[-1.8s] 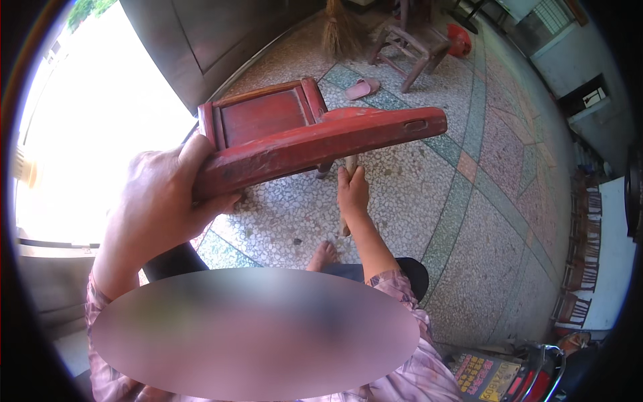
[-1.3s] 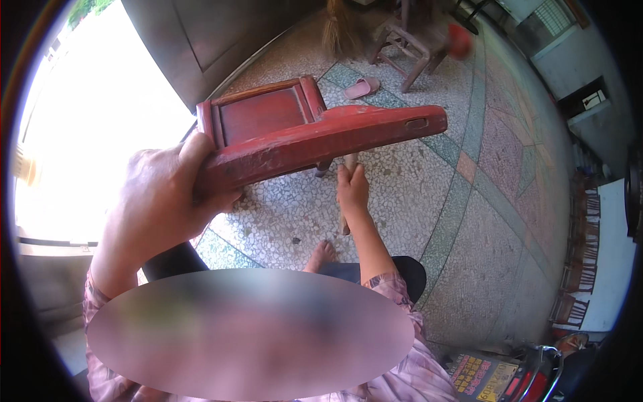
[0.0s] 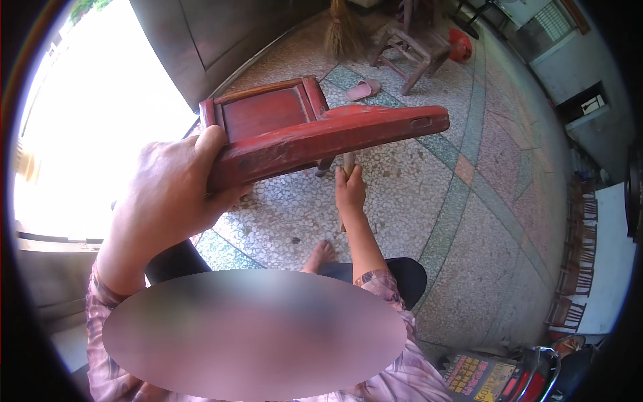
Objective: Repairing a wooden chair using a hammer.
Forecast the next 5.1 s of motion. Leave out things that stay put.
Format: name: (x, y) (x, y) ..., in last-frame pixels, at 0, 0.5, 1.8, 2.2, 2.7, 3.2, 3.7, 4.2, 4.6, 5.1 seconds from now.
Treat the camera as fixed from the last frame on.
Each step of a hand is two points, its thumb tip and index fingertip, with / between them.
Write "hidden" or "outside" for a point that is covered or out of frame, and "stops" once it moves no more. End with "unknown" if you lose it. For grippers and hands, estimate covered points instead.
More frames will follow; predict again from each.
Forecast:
red wooden chair: (293, 134) (291, 131) (292, 130) (299, 131) (293, 128) (291, 125) (292, 125) (288, 127) stops
claw hammer with wooden handle: (350, 166) (349, 165) (345, 165) (361, 168) (343, 163) (345, 162) (351, 161) (352, 161) (401, 164) (370, 161)
right hand: (338, 167)/(350, 168) (340, 164)/(353, 166) (336, 166)/(347, 169) (359, 162)/(364, 163) (335, 164)/(345, 166) (339, 163)/(350, 165) (343, 161)/(354, 163) (339, 160)/(348, 162) (378, 159)/(382, 160) (356, 161)/(363, 165)

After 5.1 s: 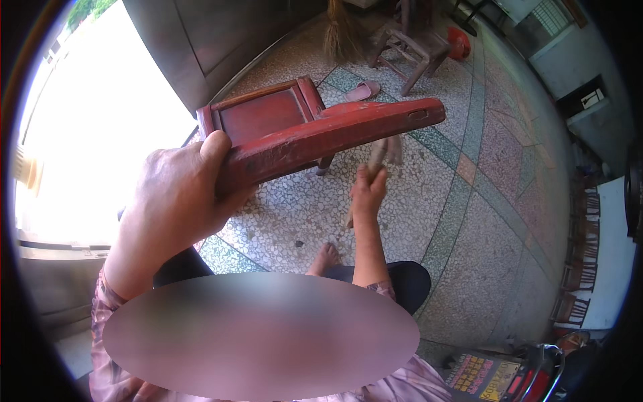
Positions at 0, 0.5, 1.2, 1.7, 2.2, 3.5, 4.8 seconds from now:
red wooden chair: (291, 135) (293, 136) (293, 135) (291, 134) (297, 132) (281, 122) (267, 123)
claw hammer with wooden handle: (375, 166) (357, 165) (364, 162) (356, 162) (352, 160) (393, 234) (384, 236)
left hand: (239, 186)/(222, 162) (239, 187)/(224, 159) (241, 186)/(225, 162) (249, 169)/(224, 156) (243, 182)/(229, 159) (292, 141)/(286, 121) (205, 147)/(179, 143)
right hand: (360, 166)/(368, 169) (347, 162)/(355, 166) (354, 162)/(360, 165) (348, 160)/(357, 164) (343, 156)/(353, 159) (385, 242)/(392, 241) (376, 243)/(383, 243)

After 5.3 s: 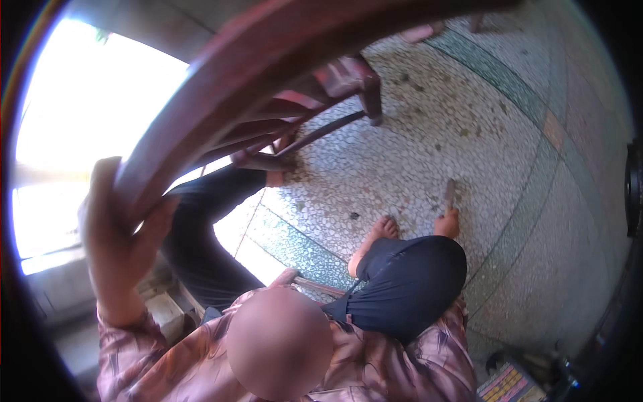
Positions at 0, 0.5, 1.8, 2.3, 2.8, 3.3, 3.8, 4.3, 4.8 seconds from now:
red wooden chair: (276, 106) (258, 105) (258, 105) (248, 108) (274, 114) (301, 136) (256, 135) (270, 121) (274, 131)
claw hammer with wooden handle: (449, 201) (506, 221) (321, 268) (338, 235) (368, 187) (372, 208) (338, 183) (369, 175) (378, 201)
left hand: (152, 201)/(123, 168) (218, 313)/(218, 314) (282, 288)/(290, 279) (167, 139)/(180, 135) (190, 122)/(200, 126) (249, 166)/(261, 171) (224, 154)/(234, 153) (232, 131)/(242, 133) (272, 206)/(272, 199)
right hand: (440, 211)/(446, 207) (488, 230)/(493, 227) (308, 274)/(312, 264) (327, 245)/(333, 236) (345, 194)/(354, 183) (365, 175)/(373, 169) (328, 149)/(329, 142) (351, 178)/(361, 164) (356, 208)/(365, 198)

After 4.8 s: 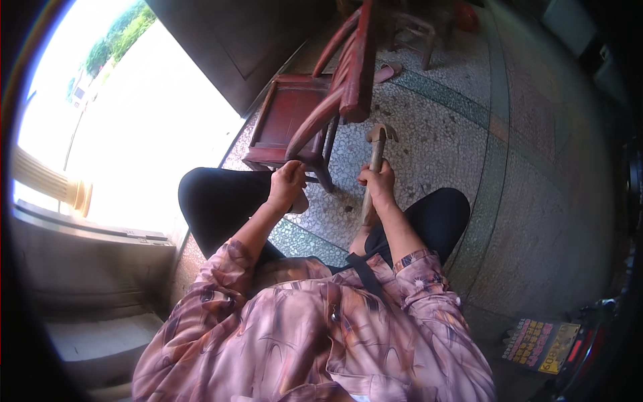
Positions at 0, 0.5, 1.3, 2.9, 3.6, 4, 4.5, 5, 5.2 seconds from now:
claw hammer with wooden handle: (376, 166) (352, 181) (343, 182) (352, 168) (339, 174) (343, 174) (347, 173) (358, 166) (340, 182)
left hand: (304, 168)/(302, 167) (308, 165)/(309, 159) (314, 162)/(314, 158) (318, 162)/(317, 162) (319, 162)/(316, 162) (304, 176)/(304, 173) (295, 172)/(293, 145) (299, 177)/(292, 146) (300, 177)/(292, 145)
right hand: (362, 172)/(367, 166) (341, 185)/(347, 181) (333, 190)/(339, 184) (341, 176)/(341, 179) (334, 176)/(337, 184) (338, 174)/(341, 181) (341, 176)/(343, 184) (357, 167)/(352, 175) (347, 173)/(339, 184)

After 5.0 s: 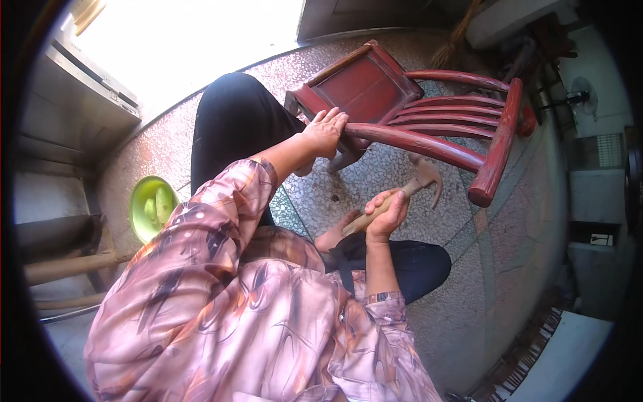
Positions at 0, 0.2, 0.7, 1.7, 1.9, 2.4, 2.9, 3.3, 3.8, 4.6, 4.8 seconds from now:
claw hammer with wooden handle: (402, 193) (372, 189) (380, 194) (379, 185) (407, 198) (412, 200) (411, 202) (401, 192) (398, 192) (362, 180) (394, 195)
right hand: (402, 193)/(390, 195) (384, 187)/(369, 189) (392, 187)/(377, 189) (380, 178)/(375, 186) (407, 195)/(394, 196) (410, 196)/(397, 195) (411, 201)/(400, 200) (402, 192)/(391, 195) (398, 191)/(390, 193) (360, 179)/(360, 188) (392, 196)/(385, 199)

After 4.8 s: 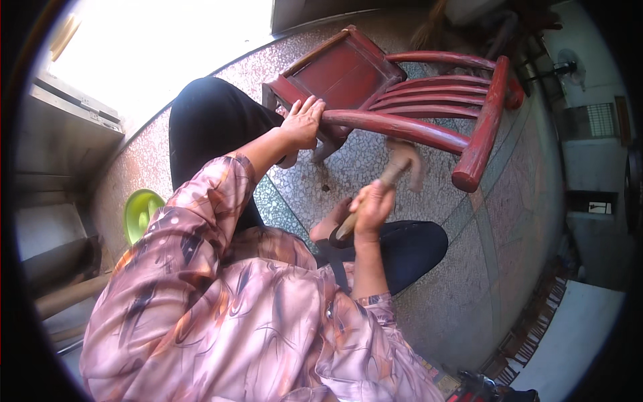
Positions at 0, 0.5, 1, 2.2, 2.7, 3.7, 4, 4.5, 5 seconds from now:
claw hammer with wooden handle: (383, 181) (388, 182) (378, 181) (415, 194) (412, 186) (424, 203) (369, 171) (363, 173) (358, 170)
right hand: (381, 183)/(374, 186) (384, 183)/(376, 187) (378, 178)/(374, 183) (432, 186)/(413, 185) (419, 177)/(401, 180) (425, 197)/(403, 191) (362, 171)/(357, 178) (360, 173)/(356, 179) (354, 168)/(352, 176)

